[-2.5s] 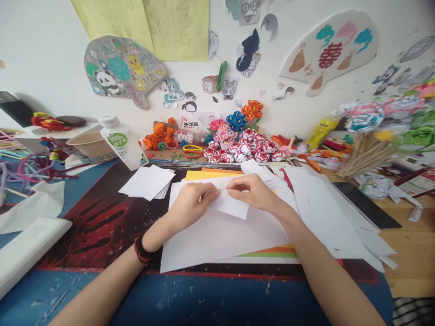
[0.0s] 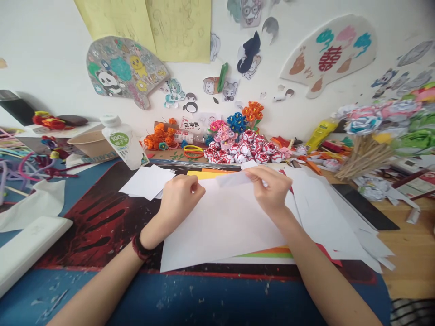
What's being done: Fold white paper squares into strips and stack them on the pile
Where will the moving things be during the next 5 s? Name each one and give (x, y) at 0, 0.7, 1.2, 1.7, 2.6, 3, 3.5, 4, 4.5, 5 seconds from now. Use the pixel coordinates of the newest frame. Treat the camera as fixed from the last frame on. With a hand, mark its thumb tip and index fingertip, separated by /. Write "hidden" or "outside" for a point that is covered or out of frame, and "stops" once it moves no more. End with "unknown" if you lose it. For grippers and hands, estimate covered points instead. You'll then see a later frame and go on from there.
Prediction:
white paper square: (235, 179) (224, 199) (222, 189) (213, 178) (220, 194) (219, 203) (221, 210) (223, 220) (223, 221) (221, 215)
left hand: (198, 186)/(196, 194) (215, 193)/(217, 197) (210, 188)/(211, 192) (200, 175)/(201, 178) (212, 179)/(216, 183) (220, 184)/(222, 182) (223, 191)/(219, 193) (224, 196)/(222, 202) (223, 196)/(223, 203) (219, 188)/(219, 194)
right hand: (248, 173)/(239, 177) (229, 194)/(225, 199) (241, 192)/(243, 197) (239, 179)/(237, 182) (234, 190)/(238, 195) (229, 191)/(226, 193) (228, 192)/(226, 194) (225, 198)/(223, 202) (225, 198)/(223, 203) (228, 189)/(226, 192)

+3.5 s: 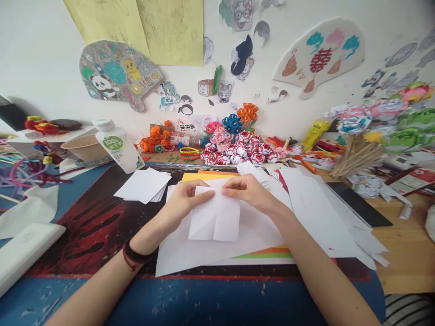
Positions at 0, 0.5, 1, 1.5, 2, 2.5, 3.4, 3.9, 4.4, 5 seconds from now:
white paper square: (215, 212) (218, 222) (217, 223) (216, 217) (223, 202) (222, 192) (224, 175) (220, 177) (242, 167) (217, 180)
left hand: (217, 193)/(214, 195) (218, 197)/(217, 204) (218, 198)/(218, 204) (214, 190)/(214, 195) (207, 185)/(203, 189) (202, 178)/(200, 183) (209, 183)/(208, 190) (203, 184)/(203, 190) (198, 179)/(197, 185) (206, 186)/(206, 192)
right hand: (223, 193)/(221, 195) (220, 200)/(218, 203) (220, 200)/(218, 204) (222, 190)/(221, 194) (229, 184)/(233, 188) (233, 177)/(229, 179) (234, 173)/(231, 176) (230, 182)/(234, 188) (238, 174)/(239, 179) (227, 180)/(228, 194)

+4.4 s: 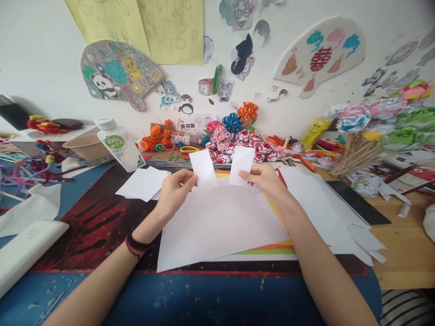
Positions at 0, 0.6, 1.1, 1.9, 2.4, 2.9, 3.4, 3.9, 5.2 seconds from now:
white paper square: (241, 166) (217, 178) (217, 179) (216, 177) (216, 177) (216, 177) (215, 176) (215, 176) (253, 171)
left hand: (198, 178)/(197, 183) (206, 184)/(206, 190) (207, 186)/(207, 191) (208, 185)/(207, 188) (208, 184)/(206, 188) (207, 184)/(207, 189) (208, 184)/(208, 189) (208, 185)/(208, 189) (166, 174)/(163, 176)
right hand: (238, 173)/(238, 178) (227, 178)/(227, 192) (222, 187)/(222, 192) (223, 185)/(223, 185) (223, 185)/(222, 185) (222, 184)/(222, 185) (223, 183)/(223, 185) (223, 183)/(224, 185) (262, 168)/(261, 168)

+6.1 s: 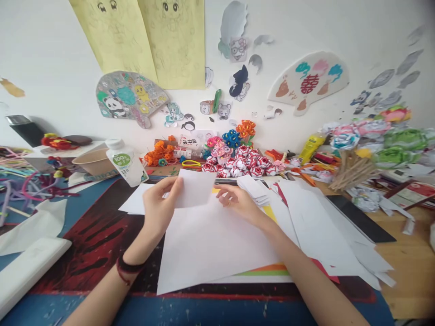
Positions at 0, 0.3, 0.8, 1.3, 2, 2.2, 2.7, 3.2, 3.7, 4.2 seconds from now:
white paper square: (194, 187) (205, 194) (209, 204) (211, 203) (211, 202) (211, 202) (212, 207) (209, 214) stops
left hand: (181, 181)/(185, 182) (188, 183)/(198, 187) (209, 198)/(211, 201) (210, 201)/(210, 204) (210, 201)/(209, 205) (210, 201)/(209, 205) (210, 200)/(210, 203) (204, 196)/(204, 203) (204, 196)/(206, 202) (207, 199)/(206, 213)
right hand: (219, 197)/(216, 189) (220, 197)/(220, 203) (216, 203)/(216, 210) (220, 199)/(223, 207) (220, 199)/(224, 211) (219, 200)/(224, 211) (220, 201)/(222, 212) stops

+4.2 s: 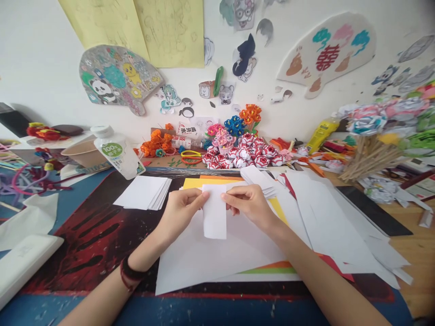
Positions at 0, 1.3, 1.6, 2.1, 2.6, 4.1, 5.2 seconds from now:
white paper square: (215, 211) (224, 192) (219, 192) (220, 201) (217, 202) (223, 213) (210, 192)
left hand: (209, 193)/(207, 208) (217, 201)/(215, 208) (209, 195)/(209, 204) (215, 202)/(216, 205) (212, 205)/(210, 214) (213, 200)/(214, 207) (200, 188)/(203, 191)
right hand: (223, 196)/(226, 209) (236, 181)/(235, 191) (233, 182)/(234, 190) (223, 196)/(220, 199) (221, 201)/(218, 207) (222, 204)/(221, 209) (226, 194)/(221, 178)

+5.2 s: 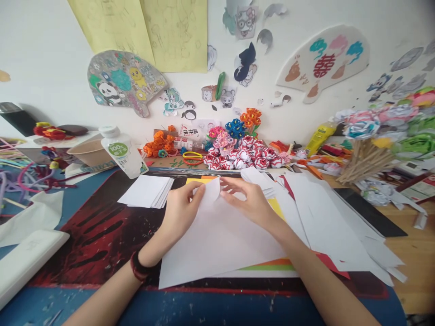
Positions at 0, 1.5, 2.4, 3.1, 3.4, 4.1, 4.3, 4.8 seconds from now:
white paper square: (211, 191) (217, 200) (228, 207) (245, 184) (225, 192) (228, 221) (231, 222) (219, 202)
left hand: (202, 187)/(205, 190) (211, 196)/(211, 200) (216, 208)/(211, 217) (207, 204)/(206, 212) (217, 194)/(216, 196) (218, 203)/(219, 211) (218, 204)/(220, 209) (206, 192)/(208, 199)
right hand: (227, 193)/(223, 178) (222, 192)/(228, 200) (234, 196)/(224, 199) (257, 172)/(256, 176) (236, 180)/(235, 183) (226, 206)/(226, 214) (229, 205)/(230, 213) (238, 202)/(239, 209)

